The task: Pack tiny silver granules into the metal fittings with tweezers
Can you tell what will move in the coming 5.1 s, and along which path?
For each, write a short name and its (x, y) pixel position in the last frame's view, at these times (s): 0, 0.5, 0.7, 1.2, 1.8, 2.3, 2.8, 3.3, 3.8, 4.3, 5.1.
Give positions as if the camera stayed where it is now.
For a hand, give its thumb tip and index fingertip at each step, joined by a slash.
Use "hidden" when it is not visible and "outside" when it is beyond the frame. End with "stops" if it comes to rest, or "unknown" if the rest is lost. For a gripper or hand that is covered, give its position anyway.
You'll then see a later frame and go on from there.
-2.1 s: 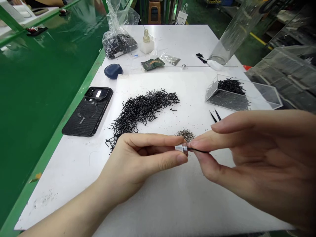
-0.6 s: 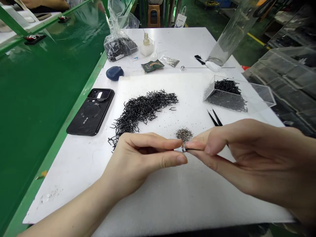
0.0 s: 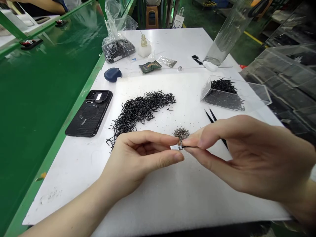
small silver metal fitting: (176, 147) (175, 152) (176, 155) (178, 161) (181, 168) (181, 168) (181, 168) (180, 166) (181, 164) (182, 164) (184, 166)
black tweezers: (220, 131) (220, 131) (220, 131) (220, 131) (220, 131) (220, 131) (220, 131) (220, 131) (293, 113) (245, 106) (228, 107)
small black U-shaped wire piece: (191, 147) (204, 124) (202, 124) (199, 127) (198, 130) (201, 126) (240, 71) hidden hidden hidden hidden
left hand: (193, 167)/(180, 143) (190, 164)/(189, 150) (189, 172)/(190, 176) (182, 165)/(204, 140) (167, 162)/(209, 133) (163, 150)/(209, 130) (170, 168)/(198, 161) (171, 164)/(189, 159) (172, 166)/(188, 157) (174, 164)/(186, 159) (175, 165)/(186, 165)
right hand: (190, 145)/(199, 158) (200, 125)/(218, 123) (198, 125)/(213, 124) (198, 126)/(210, 128) (193, 132)/(210, 133) (195, 129)/(209, 132) (238, 74)/(240, 73) (218, 117)/(230, 115) (227, 102)/(213, 100) (199, 123)/(200, 124) (196, 127)/(196, 127)

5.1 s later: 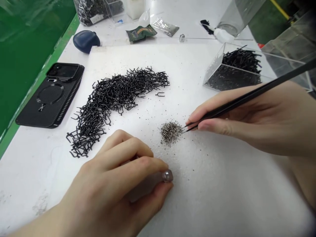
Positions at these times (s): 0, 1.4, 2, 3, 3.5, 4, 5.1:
black tweezers: (249, 97) (251, 103) (251, 109) (255, 102) (249, 106) (247, 108) (242, 107)
right hand: (190, 125)/(189, 125) (192, 128)/(189, 128) (191, 132)/(189, 131) (187, 130)/(184, 128) (186, 130)/(183, 130) (186, 130)/(184, 129) (187, 127)/(186, 127)

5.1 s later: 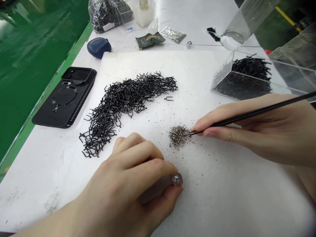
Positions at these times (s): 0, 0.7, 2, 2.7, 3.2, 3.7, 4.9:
small silver metal fitting: (177, 180) (178, 179) (177, 175) stops
black tweezers: (254, 113) (257, 108) (252, 116) (234, 155) (232, 154) stops
left hand: (170, 174)/(179, 180) (170, 171)/(181, 179) (169, 168)/(177, 177) (170, 167)/(175, 175) (170, 169)/(171, 182) (169, 167)/(175, 176) (171, 168)/(174, 176)
right hand: (196, 130)/(196, 131) (198, 128)/(197, 130) (198, 131)/(201, 130) (191, 177)/(186, 178) (192, 175)/(188, 176) (193, 179)/(188, 180) (193, 176)/(187, 179)

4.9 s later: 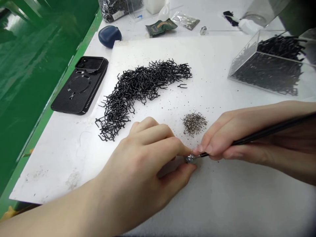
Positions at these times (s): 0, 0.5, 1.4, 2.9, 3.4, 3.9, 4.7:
black tweezers: (258, 135) (265, 133) (261, 135) (262, 135) (261, 136) (280, 107) (288, 91)
left hand: (186, 153)/(188, 162) (182, 153)/(187, 160) (183, 153)/(183, 165) (183, 152)/(185, 162) (181, 152)/(182, 165) (200, 150)/(198, 142) (180, 153)/(190, 161)
right hand: (211, 158)/(206, 159) (212, 165)/(210, 161) (210, 160)/(207, 161) (211, 164)/(209, 164) (210, 166)/(208, 163) (226, 122)/(222, 122) (216, 119)/(215, 118)

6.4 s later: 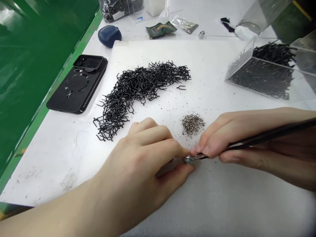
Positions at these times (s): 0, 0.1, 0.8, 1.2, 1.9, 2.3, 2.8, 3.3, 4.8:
small silver metal fitting: (189, 159) (188, 160) (189, 160) (189, 159) (186, 158) (186, 157) (184, 154) (185, 144) (181, 127)
black tweezers: (257, 140) (256, 138) (253, 136) (256, 139) (248, 134) stops
small black U-shaped wire piece: (181, 88) (181, 88) (181, 88) (181, 88) (181, 88) (181, 88) (178, 77) hidden hidden
left hand: (182, 155)/(184, 164) (182, 155)/(184, 164) (184, 155)/(183, 167) (181, 156)/(180, 167) (177, 155)/(186, 160) (180, 158)/(188, 160) (177, 157)/(187, 155) (197, 158)/(202, 141) (199, 153)/(191, 115)
right hand: (216, 161)/(205, 160) (215, 161)/(205, 161) (210, 156)/(202, 157) (208, 160)/(204, 165) (260, 114)/(238, 124) (195, 89)/(188, 95) (175, 88)/(173, 72) (227, 107)/(225, 124) (206, 129)/(214, 130)

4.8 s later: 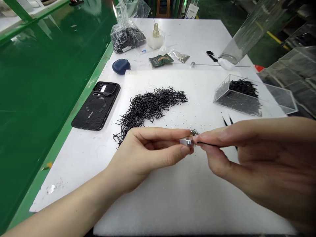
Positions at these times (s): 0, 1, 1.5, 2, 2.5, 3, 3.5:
small silver metal fitting: (187, 142) (187, 143) (188, 146) (189, 149) (188, 148) (188, 145) (183, 136)
small black U-shaped wire piece: (204, 144) (202, 144) (202, 147) (203, 150) (202, 149) (203, 146) (221, 132)
left hand: (199, 160)/(192, 135) (201, 162)/(192, 136) (201, 163)/(192, 139) (201, 166)/(188, 145) (200, 165)/(189, 143) (204, 163)/(189, 140) (198, 151)/(187, 119)
right hand: (203, 142)/(208, 143) (205, 139)/(204, 143) (207, 142)/(202, 149) (206, 142)/(205, 155) (204, 144)/(204, 151) (205, 140)/(203, 159) (209, 134)/(237, 138)

